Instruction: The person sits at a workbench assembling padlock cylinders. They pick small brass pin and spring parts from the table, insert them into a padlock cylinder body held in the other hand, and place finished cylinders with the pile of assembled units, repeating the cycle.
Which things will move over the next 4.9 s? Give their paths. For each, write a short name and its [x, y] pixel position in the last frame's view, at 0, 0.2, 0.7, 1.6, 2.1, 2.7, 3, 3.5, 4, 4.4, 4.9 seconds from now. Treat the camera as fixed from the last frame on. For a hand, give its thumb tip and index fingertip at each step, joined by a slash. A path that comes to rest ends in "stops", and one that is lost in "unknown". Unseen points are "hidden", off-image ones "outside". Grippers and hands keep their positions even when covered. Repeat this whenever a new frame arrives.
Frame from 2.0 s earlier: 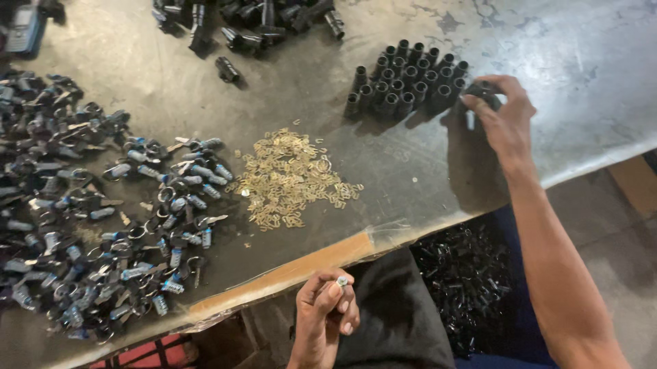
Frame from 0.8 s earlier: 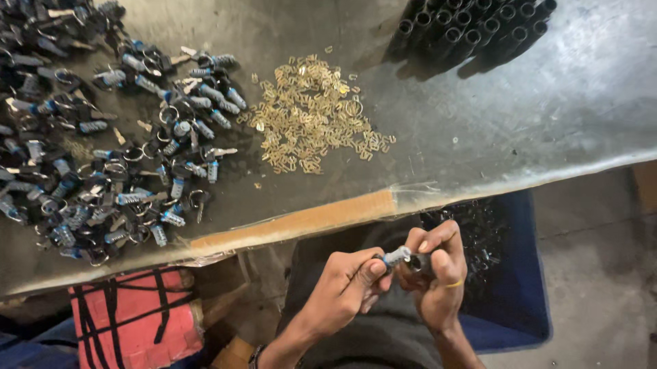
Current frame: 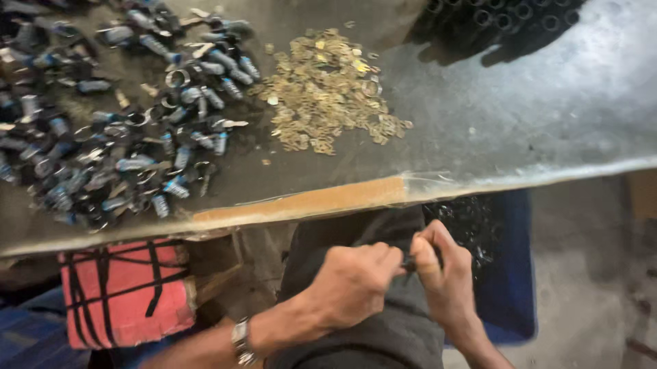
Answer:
silver and blue lock cylinder with keys: [400, 265] [430, 270] hidden hidden hidden hidden hidden hidden hidden hidden hidden
black tubular lock housing: [414, 262] [446, 275] hidden hidden hidden hidden hidden hidden hidden hidden hidden
silver and blue lock cylinder with keys: [220, 141] [220, 141] [222, 142] [402, 254] [394, 255] [397, 258] [396, 255] [397, 259] [397, 257] [395, 256] [332, 247]
left hand: [400, 275]/[389, 268] [403, 285]/[409, 263] [227, 149]/[216, 140] [347, 219]/[342, 194] [385, 265]/[387, 257] [385, 257]/[385, 249] [387, 255]/[386, 245] [387, 259]/[381, 250] [390, 258]/[383, 250] [388, 260]/[378, 251] [322, 243]/[335, 239]
right hand: [419, 243]/[420, 252] [453, 262]/[446, 260] [461, 236]/[452, 229] [404, 254]/[386, 259] [398, 261]/[385, 254] [404, 266]/[394, 263] [407, 263]/[394, 264] [393, 267]/[414, 266] [394, 263]/[411, 263] [392, 265]/[409, 263] [462, 156]/[475, 147]

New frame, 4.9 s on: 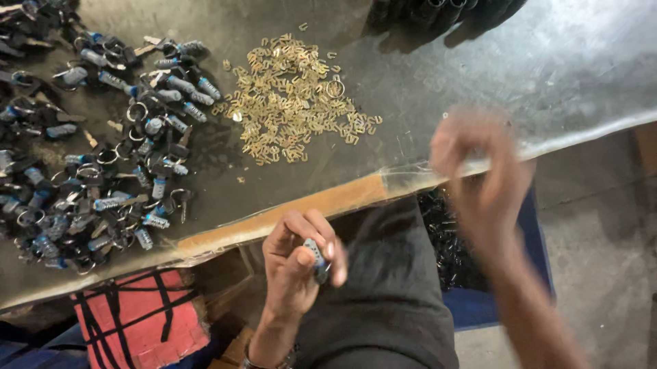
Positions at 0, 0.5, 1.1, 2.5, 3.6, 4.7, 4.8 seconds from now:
silver and blue lock cylinder with keys: [315, 257] [333, 238] [358, 255] [427, 258] hidden hidden hidden
black tubular lock housing: hidden [475, 17] [443, 241] [450, 264] hidden hidden hidden
silver and blue lock cylinder with keys: hidden hidden hidden hidden [385, 277] [389, 248] [389, 245]
left hand: [304, 256]/[318, 248] [312, 236]/[349, 222] [335, 253]/[342, 288] [397, 304]/[386, 260] [349, 272]/[340, 249] [348, 255]/[350, 241] [358, 254]/[362, 243]
right hand: [435, 146]/[448, 134] [457, 31]/[484, 12] [474, 231]/[446, 222] [467, 244]/[465, 246] [384, 219]/[368, 240] [387, 257]/[387, 246] [387, 258]/[385, 245]

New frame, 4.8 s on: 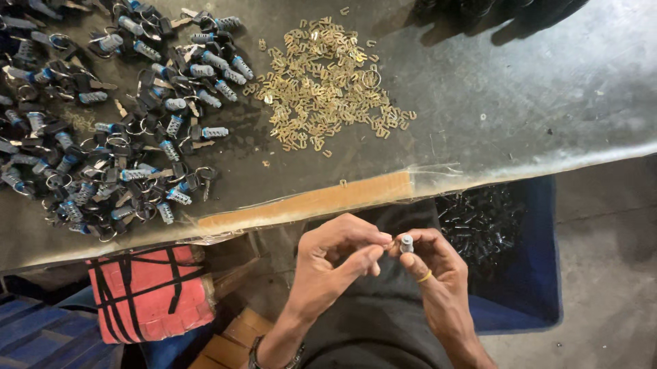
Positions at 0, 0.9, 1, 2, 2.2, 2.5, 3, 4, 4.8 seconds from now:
silver and blue lock cylinder with keys: [407, 244] [416, 251] [413, 252] [399, 249] [393, 274] [357, 242] [370, 222] [403, 265] hidden
black tubular lock housing: hidden hidden hidden hidden hidden outside [623, 89] [438, 263] hidden
left hand: [377, 249]/[383, 239] [387, 251]/[382, 242] [389, 252]/[384, 243] [390, 254]/[386, 240] [398, 281]/[399, 261] [353, 245]/[358, 240] [352, 231]/[377, 210] [391, 276]/[374, 275] [215, 143]/[215, 126]
right hand: [403, 256]/[402, 243] [424, 256]/[400, 255] [425, 253]/[400, 256] [407, 252]/[400, 249] [402, 277]/[408, 246] [589, 21]/outside [613, 100]/[633, 80] [444, 250]/[446, 253] [419, 361]/[369, 338]

